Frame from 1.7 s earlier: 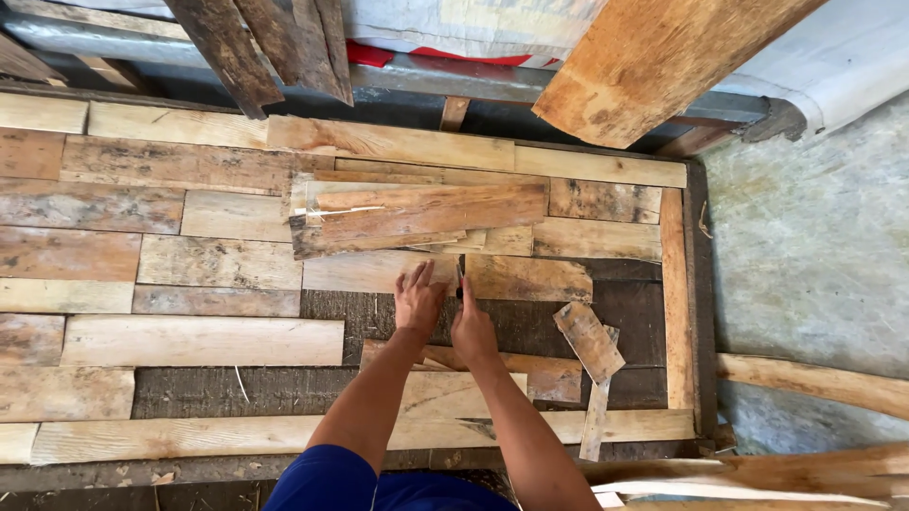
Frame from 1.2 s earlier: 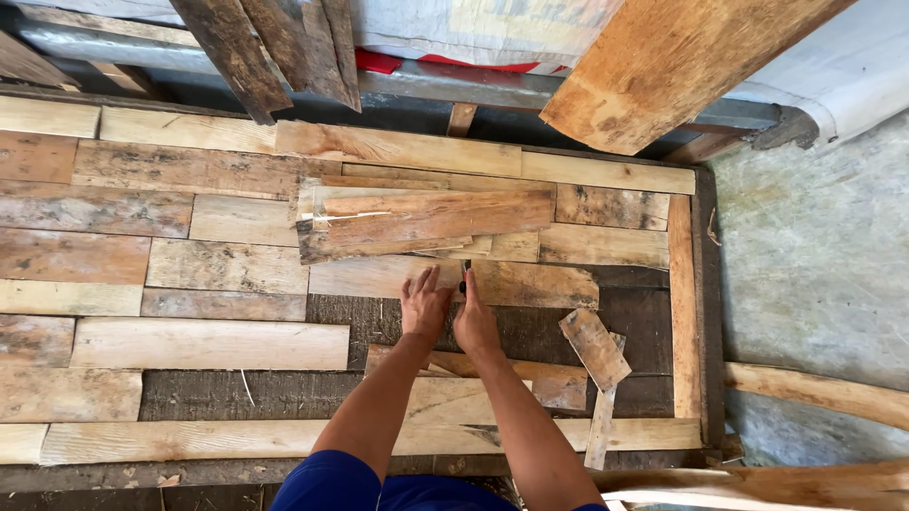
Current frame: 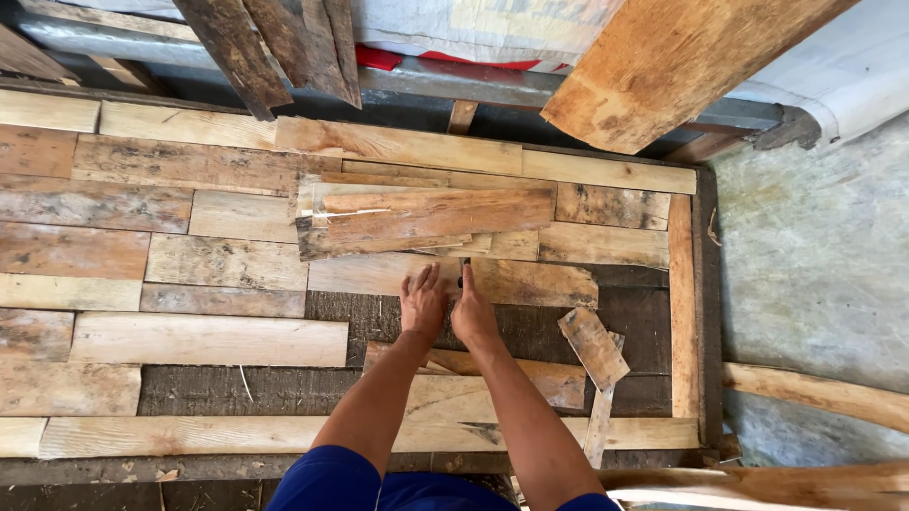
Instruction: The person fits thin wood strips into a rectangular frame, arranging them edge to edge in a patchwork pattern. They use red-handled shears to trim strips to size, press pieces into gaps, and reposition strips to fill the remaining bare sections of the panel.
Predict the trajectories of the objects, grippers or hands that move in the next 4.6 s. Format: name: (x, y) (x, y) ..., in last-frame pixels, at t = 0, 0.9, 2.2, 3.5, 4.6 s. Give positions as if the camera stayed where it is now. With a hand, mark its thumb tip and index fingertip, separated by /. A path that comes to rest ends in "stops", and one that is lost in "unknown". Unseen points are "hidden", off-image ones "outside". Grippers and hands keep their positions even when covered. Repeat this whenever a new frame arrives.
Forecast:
red-handled utility knife: (463, 275) (461, 313) (463, 277) (462, 329) (463, 278)
right hand: (460, 297)/(471, 263) (457, 343)/(469, 303) (462, 299)/(473, 264) (460, 352)/(472, 317) (461, 301)/(472, 266)

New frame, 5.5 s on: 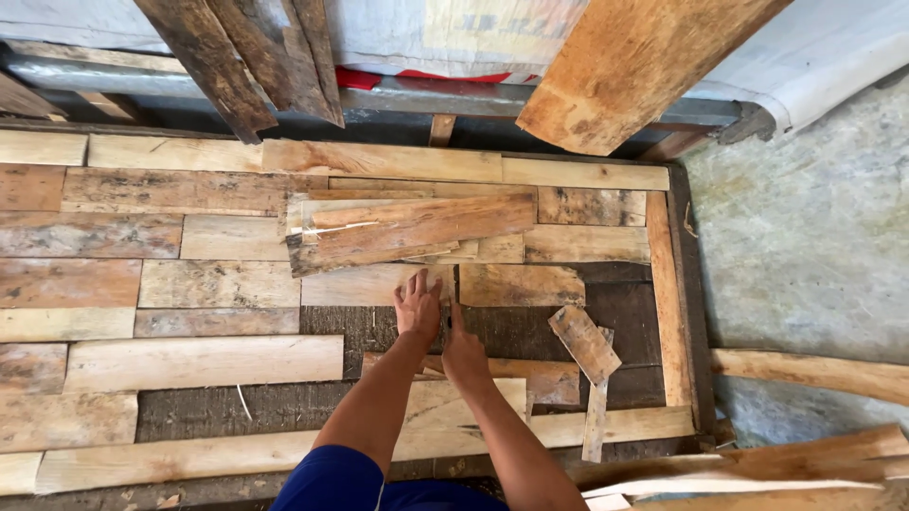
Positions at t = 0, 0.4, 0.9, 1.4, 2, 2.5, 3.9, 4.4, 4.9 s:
red-handled utility knife: (452, 312) (455, 335) (454, 282) (453, 282) (451, 283) (448, 305) (486, 323) (485, 321) (457, 307)
left hand: (433, 302)/(437, 277) (427, 308)/(437, 278) (433, 305)/(437, 276) (431, 308)/(438, 275) (435, 306)/(437, 277) (429, 306)/(437, 278) (437, 304)/(452, 289) (436, 303)/(445, 283) (439, 300)/(444, 284)
right hand: (450, 337)/(458, 301) (453, 354)/(461, 318) (454, 305)/(462, 271) (452, 302)/(461, 271) (453, 305)/(456, 270) (449, 334)/(456, 295) (491, 335)/(495, 327) (483, 332)/(494, 326) (458, 321)/(464, 301)

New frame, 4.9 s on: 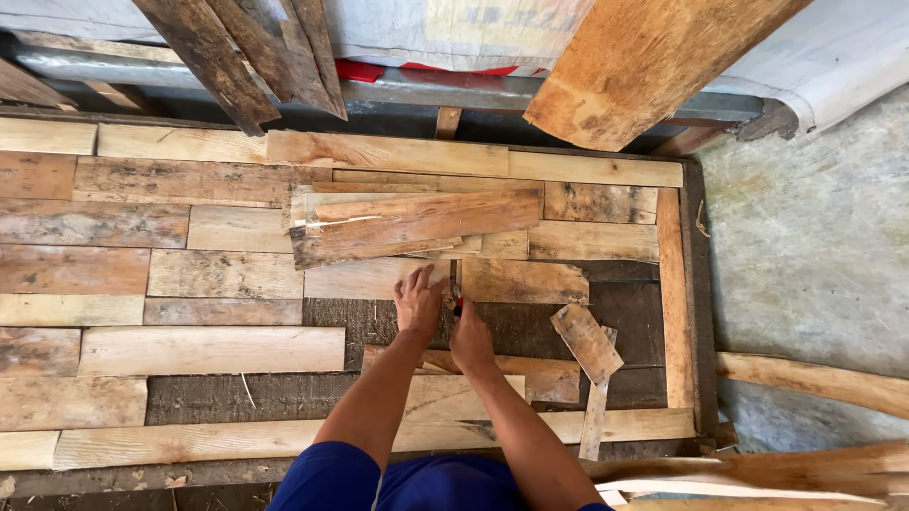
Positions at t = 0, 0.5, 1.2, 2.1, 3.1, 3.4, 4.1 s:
red-handled utility knife: (457, 304) (450, 315) (455, 329) (452, 311) (459, 314) (455, 311) (454, 321)
right hand: (458, 318)/(464, 298) (449, 327)/(463, 300) (453, 342)/(467, 314) (453, 328)/(461, 299) (460, 325)/(469, 300) (454, 325)/(464, 298) (455, 335)/(463, 306)

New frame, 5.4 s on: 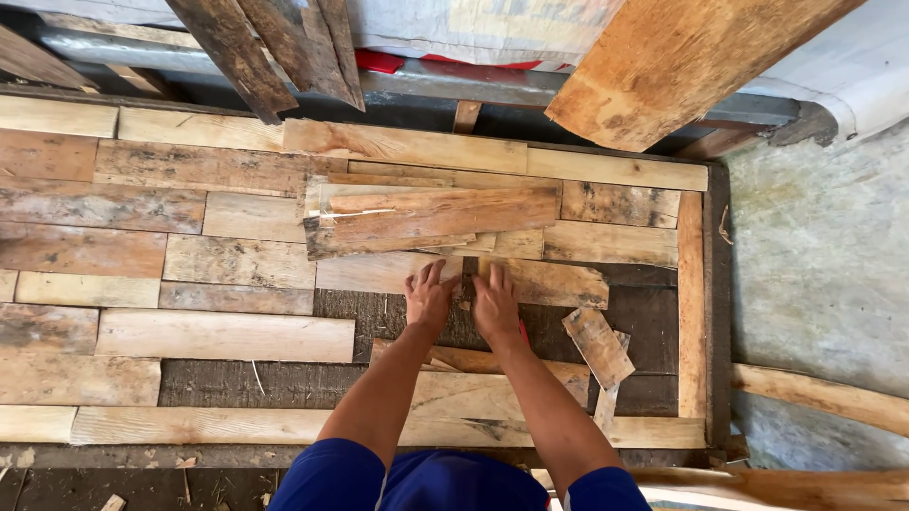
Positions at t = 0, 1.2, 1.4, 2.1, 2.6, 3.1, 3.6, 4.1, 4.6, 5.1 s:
red-handled utility knife: (523, 332) (523, 332) (523, 332) (523, 332) (523, 332) (523, 332) (523, 332) (516, 309) (524, 288) (517, 281)
small wood offcut: (466, 291) (461, 299) (461, 301) (494, 277) (499, 192) hidden hidden hidden hidden hidden
left hand: (447, 293)/(459, 277) (448, 294)/(460, 276) (448, 294)/(460, 277) (454, 292)/(461, 275) (458, 272)/(456, 269) (460, 269)/(456, 267) (459, 280)/(459, 271) (474, 292)/(470, 278) (481, 287)/(472, 272) (484, 283)/(476, 273)
right hand: (488, 293)/(477, 277) (457, 305)/(465, 297) (458, 301)/(465, 298) (487, 271)/(489, 276) (492, 183)/(493, 187) (509, 133)/(504, 127) (511, 236)/(506, 243) (508, 320)/(532, 301) (519, 294)/(531, 279) (509, 291)/(528, 255)

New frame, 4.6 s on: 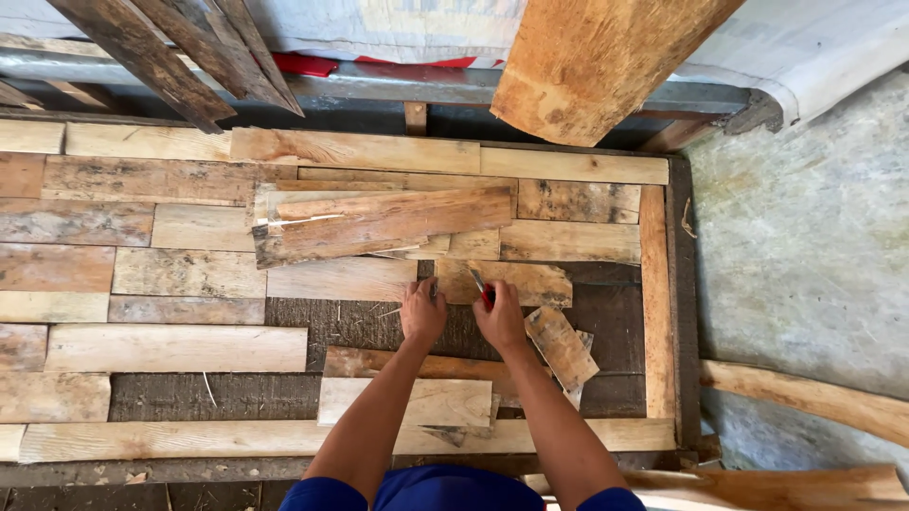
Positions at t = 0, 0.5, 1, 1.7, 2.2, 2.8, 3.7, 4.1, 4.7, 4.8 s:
red-handled utility knife: (484, 292) (479, 285) (481, 287) (479, 279) (452, 281) (459, 285) (541, 289) (532, 287) (466, 314) (467, 316)
left hand: (440, 293)/(432, 278) (444, 288)/(437, 279) (441, 292)/(442, 286) (443, 322)/(445, 306) (414, 312)/(417, 285) stops
right hand: (478, 299)/(490, 283) (468, 296)/(488, 259) (472, 319)/(488, 260) (468, 308)/(487, 252) (441, 313)/(459, 256) (448, 299)/(462, 262) (534, 288)/(546, 278) (525, 289)/(535, 280) (449, 318)/(470, 315) (450, 322)/(471, 318)

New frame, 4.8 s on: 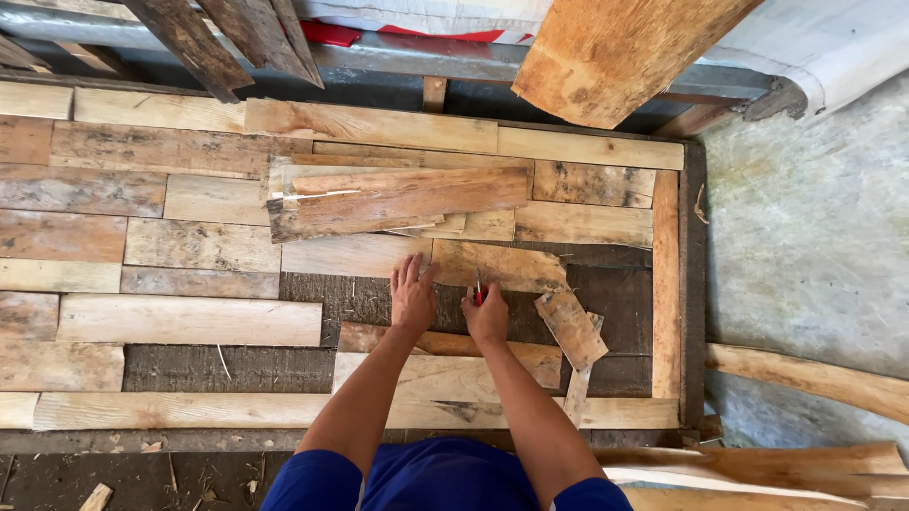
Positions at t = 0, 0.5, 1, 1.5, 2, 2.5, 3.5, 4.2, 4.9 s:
red-handled utility knife: (479, 292) (484, 298) (491, 270) (476, 178) (497, 230) (563, 276) (564, 285) (573, 277) (559, 241)
narrow pale wood sliver: (469, 295) (478, 298) (478, 241) (471, 142) hidden hidden hidden hidden hidden
left hand: (427, 288)/(435, 262) (429, 289)/(435, 263) (433, 266)/(432, 249) (443, 210)/(442, 195) (430, 251)/(427, 245) (488, 311)/(492, 281) (495, 309)/(493, 269) (500, 281)/(498, 264) (517, 259)/(514, 227)
right hand: (462, 298)/(483, 294) (471, 304)/(484, 293) (482, 229)/(481, 236) (479, 135)/(472, 141) (499, 191)/(496, 182) (552, 272)/(561, 268) (556, 281)/(566, 272) (566, 273)/(574, 267) (557, 244)/(566, 219)

